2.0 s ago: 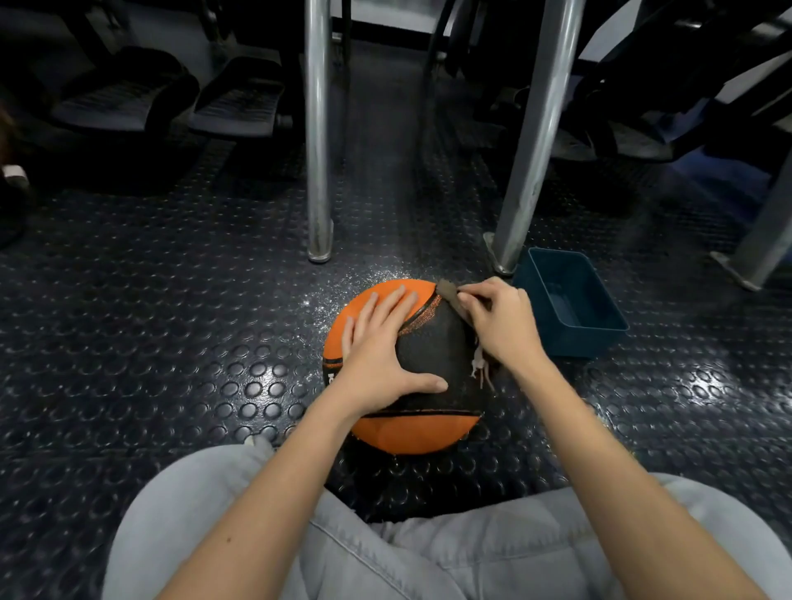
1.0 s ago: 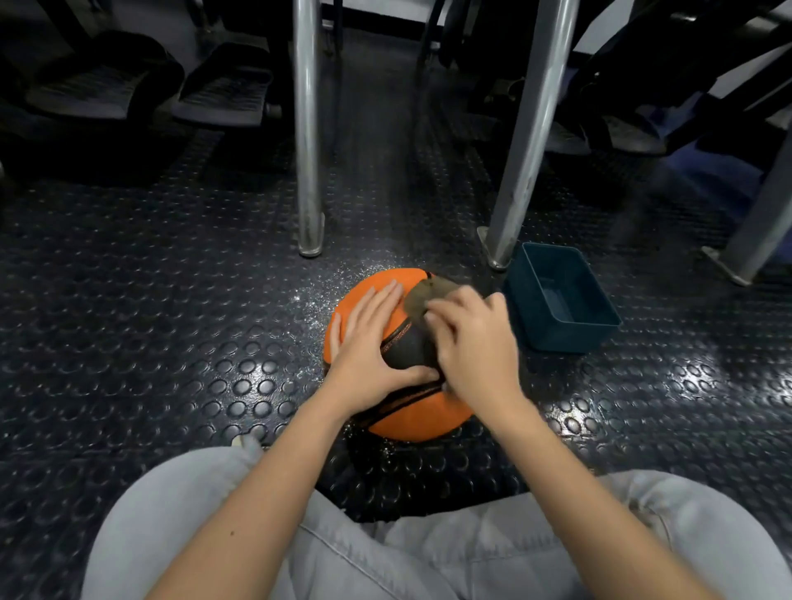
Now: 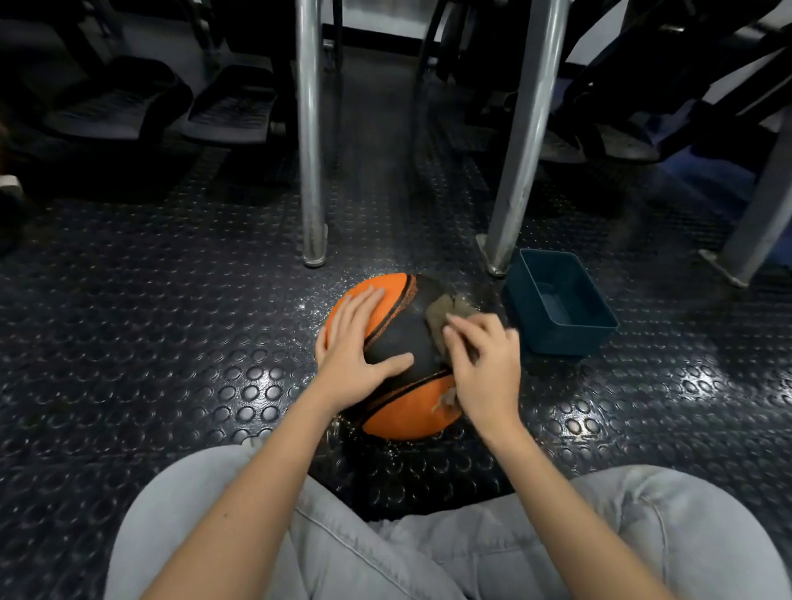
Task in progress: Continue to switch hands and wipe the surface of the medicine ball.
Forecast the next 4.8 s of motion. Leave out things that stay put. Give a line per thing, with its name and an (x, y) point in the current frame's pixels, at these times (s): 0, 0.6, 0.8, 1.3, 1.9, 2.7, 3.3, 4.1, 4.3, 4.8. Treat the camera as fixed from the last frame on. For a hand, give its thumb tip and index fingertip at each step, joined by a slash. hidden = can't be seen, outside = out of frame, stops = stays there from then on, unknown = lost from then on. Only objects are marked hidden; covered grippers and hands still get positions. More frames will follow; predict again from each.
orange and black medicine ball: (401, 355) (370, 357) (363, 355) (373, 352) (372, 352) (381, 354) (381, 351) (381, 353) (377, 360) (368, 378)
olive-brown cleaning rag: (445, 318) (446, 332) (421, 343) (430, 292) (425, 315) (443, 298) (435, 319) (454, 318) (449, 327) (415, 322)
left hand: (415, 357)/(387, 286) (386, 308)/(389, 284) (371, 304)/(374, 279) (415, 351)/(393, 282) (427, 365)/(393, 282) (432, 373)/(411, 284) (431, 370)/(407, 285) (425, 386)/(411, 298) (384, 294)/(385, 286) (373, 301)/(367, 289)
right hand: (450, 326)/(447, 314) (453, 335)/(450, 324) (414, 356)/(414, 343) (436, 283)/(433, 278) (424, 320)/(421, 311) (450, 292)/(447, 289) (435, 325)/(435, 318) (453, 301)/(451, 296) (448, 333)/(445, 325) (418, 320)/(416, 317)

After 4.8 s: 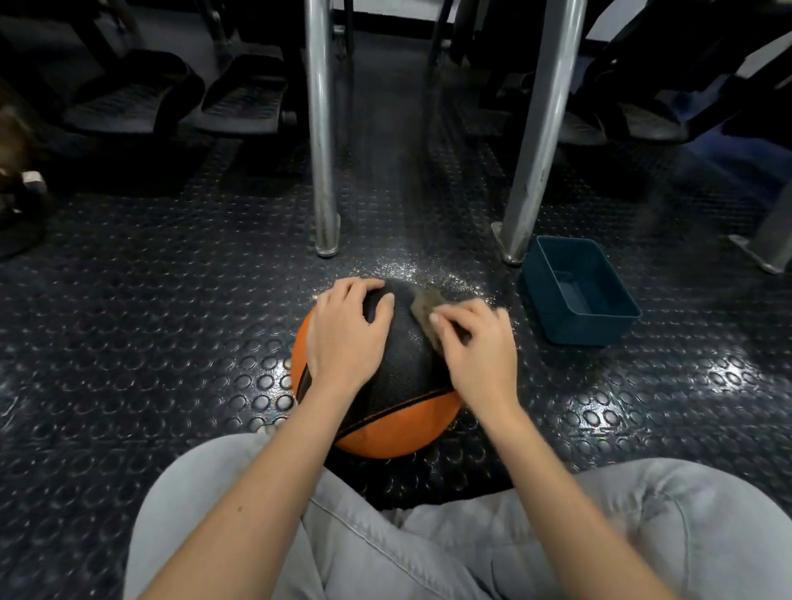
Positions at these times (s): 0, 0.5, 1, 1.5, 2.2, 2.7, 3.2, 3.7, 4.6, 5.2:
olive-brown cleaning rag: (428, 310) (423, 317) (412, 307) (432, 315) (448, 344) (429, 324) (454, 342) (458, 371) (435, 320) (431, 335)
left hand: (385, 290)/(380, 279) (385, 290)/(378, 277) (390, 290)/(381, 271) (410, 292)/(399, 274) (411, 290)/(407, 272) (400, 289)/(404, 273) (422, 314)/(427, 297) (406, 298)/(402, 278) (412, 311)/(415, 297) (411, 312)/(416, 299)
right hand: (432, 309)/(429, 306) (427, 318)/(426, 314) (416, 293)/(414, 292) (433, 303)/(431, 300) (444, 346)/(443, 343) (433, 313)/(433, 311) (450, 336)/(449, 336) (456, 371)/(453, 368) (438, 317)/(435, 312) (426, 348)/(425, 342)

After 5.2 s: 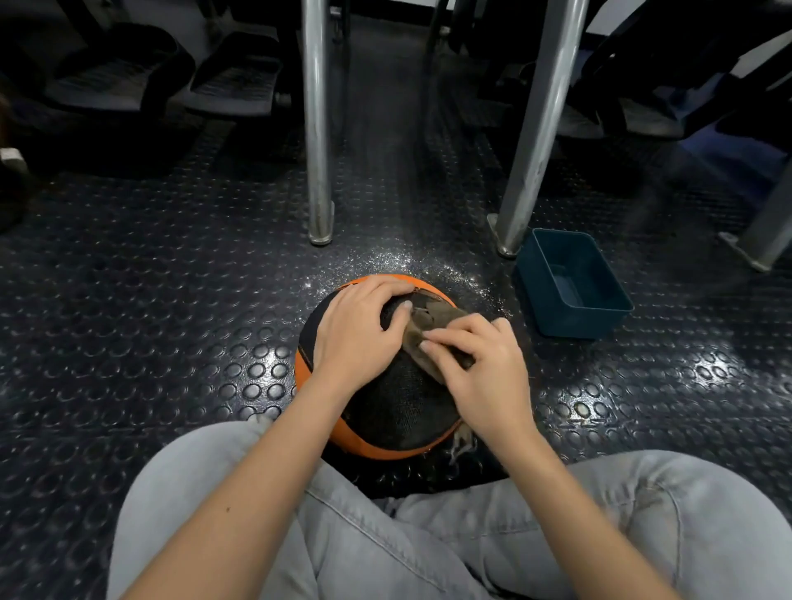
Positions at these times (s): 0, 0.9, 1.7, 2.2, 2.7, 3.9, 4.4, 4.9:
olive-brown cleaning rag: (428, 325) (442, 301) (453, 298) (443, 289) (411, 287) (435, 296) (427, 293) (451, 310)
left hand: (408, 301)/(413, 288) (413, 301)/(416, 288) (422, 308)/(421, 291) (421, 308)/(412, 282) (416, 308)/(397, 262) (426, 324)/(388, 274) (427, 321)/(394, 275) (416, 284)/(390, 263)
right hand: (423, 338)/(421, 332) (444, 296)/(442, 292) (445, 278)/(444, 279) (433, 276)/(433, 278) (409, 280)/(408, 277) (431, 294)/(427, 288) (421, 287)/(417, 280) (445, 304)/(443, 305)

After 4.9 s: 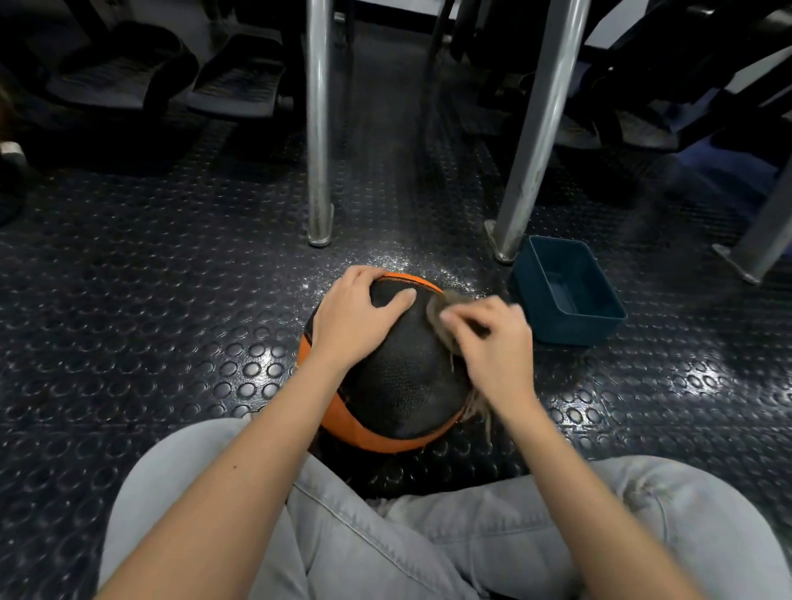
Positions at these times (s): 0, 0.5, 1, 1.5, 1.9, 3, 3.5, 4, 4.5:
orange and black medicine ball: (389, 362) (389, 358) (388, 350) (393, 348) (394, 346) (392, 350) (392, 335) stops
olive-brown cleaning rag: (445, 313) (429, 320) (436, 319) (449, 283) (447, 281) (432, 274) (464, 300) (461, 299) (447, 310)
left hand: (412, 286)/(387, 265) (415, 279)/(387, 264) (413, 265)/(379, 254) (438, 357)/(417, 264) (439, 354)/(418, 260) (430, 368)/(409, 262) (434, 320)/(430, 260) (435, 350)/(425, 256) (439, 356)/(424, 261)
right hand: (440, 307)/(439, 308) (424, 319)/(422, 320) (428, 314)/(428, 316) (450, 274)/(447, 275) (449, 267)/(448, 268) (429, 269)/(426, 270) (467, 293)/(464, 285) (460, 296)/(459, 292) (443, 315)/(442, 310)

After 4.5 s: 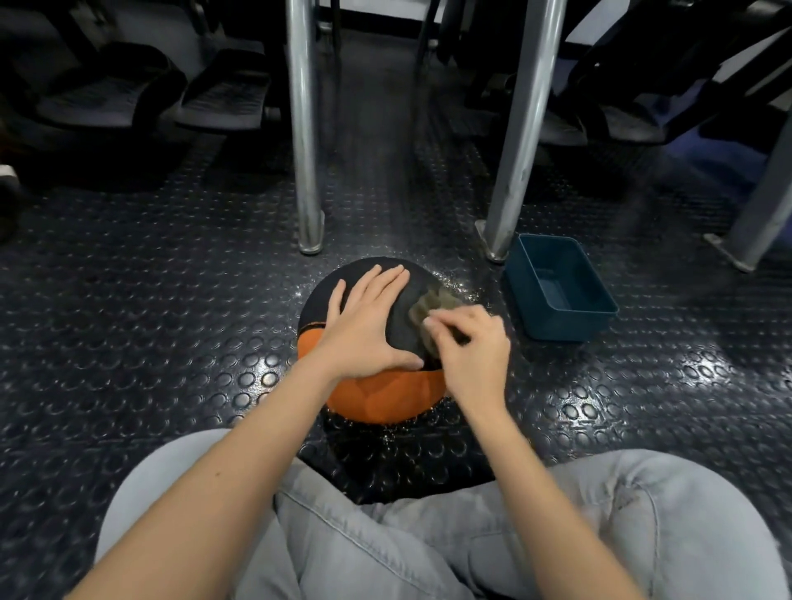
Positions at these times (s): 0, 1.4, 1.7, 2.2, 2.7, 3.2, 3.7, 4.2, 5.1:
orange and black medicine ball: (380, 340) (377, 334) (378, 334) (377, 332) (375, 330) (378, 329) (380, 327) (377, 327) (369, 328)
olive-brown cleaning rag: (433, 312) (420, 295) (444, 290) (433, 315) (434, 315) (454, 327) (457, 314) (450, 314) (417, 321)
left hand: (427, 358)/(409, 264) (430, 349)/(404, 256) (418, 352)/(402, 257) (421, 343)/(400, 252) (415, 339)/(393, 251) (425, 342)/(402, 253) (430, 332)/(404, 248) (422, 334)/(398, 248) (406, 338)/(382, 249)
right hand: (429, 317)/(428, 312) (415, 298)/(414, 292) (445, 288)/(443, 282) (428, 319)/(428, 312) (433, 314)/(433, 309) (455, 318)/(456, 310) (461, 299)/(459, 297) (449, 311)/(447, 309) (411, 322)/(411, 322)

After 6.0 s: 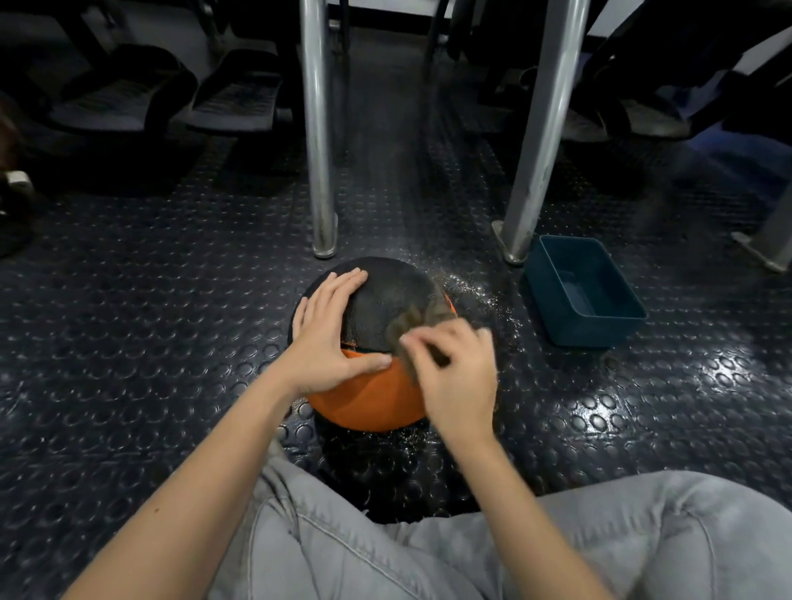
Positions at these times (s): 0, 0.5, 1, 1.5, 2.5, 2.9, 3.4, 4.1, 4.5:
olive-brown cleaning rag: (416, 332) (431, 298) (426, 295) (430, 287) (417, 314) (441, 290) (429, 309) (433, 301) (444, 285)
left hand: (396, 362)/(372, 269) (376, 311)/(364, 268) (398, 280)/(404, 263) (381, 279)/(386, 261) (384, 284)/(383, 261) (406, 331)/(386, 269) (421, 341)/(392, 264) (428, 353)/(394, 271) (426, 357)/(394, 271)
right hand: (411, 325)/(409, 328) (434, 287)/(433, 285) (430, 276)/(428, 277) (432, 271)/(431, 270) (406, 313)/(409, 316) (442, 277)/(445, 280) (425, 300)/(426, 302) (426, 296)/(425, 296) (444, 275)/(444, 277)

